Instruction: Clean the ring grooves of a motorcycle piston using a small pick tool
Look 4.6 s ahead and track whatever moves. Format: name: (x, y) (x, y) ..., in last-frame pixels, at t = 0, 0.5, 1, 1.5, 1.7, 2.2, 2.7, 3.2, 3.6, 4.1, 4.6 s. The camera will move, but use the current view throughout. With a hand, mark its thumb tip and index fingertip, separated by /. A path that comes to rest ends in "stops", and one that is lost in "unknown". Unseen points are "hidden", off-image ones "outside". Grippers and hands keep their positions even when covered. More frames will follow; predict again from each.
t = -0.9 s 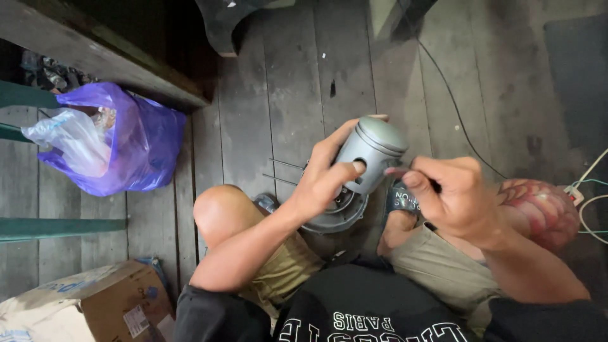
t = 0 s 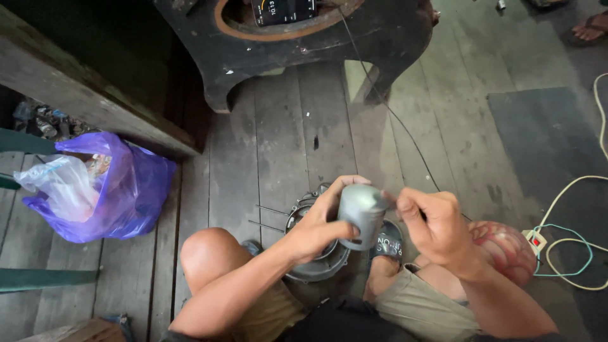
silver metal piston: (361, 216) (358, 204) (356, 202) (350, 199) (348, 191) (355, 203) (354, 204) (352, 206) (352, 208) (347, 195) (336, 187)
small reddish pick tool: (393, 204) (381, 209) (386, 193) (381, 200) (368, 213) (371, 208) (375, 204) (377, 193) (367, 217) (380, 195) (379, 196)
left hand: (356, 233)/(365, 182) (362, 228)/(362, 178) (358, 227)/(358, 179) (351, 224)/(350, 175) (351, 214)/(351, 167) (354, 225)/(360, 176) (354, 223)/(361, 179) (354, 221)/(361, 178) (354, 227)/(363, 180) (365, 220)/(349, 158) (345, 187)/(339, 166)
right hand: (401, 196)/(404, 224) (394, 202)/(409, 228) (398, 190)/(415, 217) (395, 194)/(415, 222) (378, 210)/(399, 230) (380, 207)/(400, 232) (385, 203)/(398, 232) (389, 192)/(400, 219) (378, 210)/(394, 238) (390, 196)/(391, 208) (386, 197)/(387, 210)

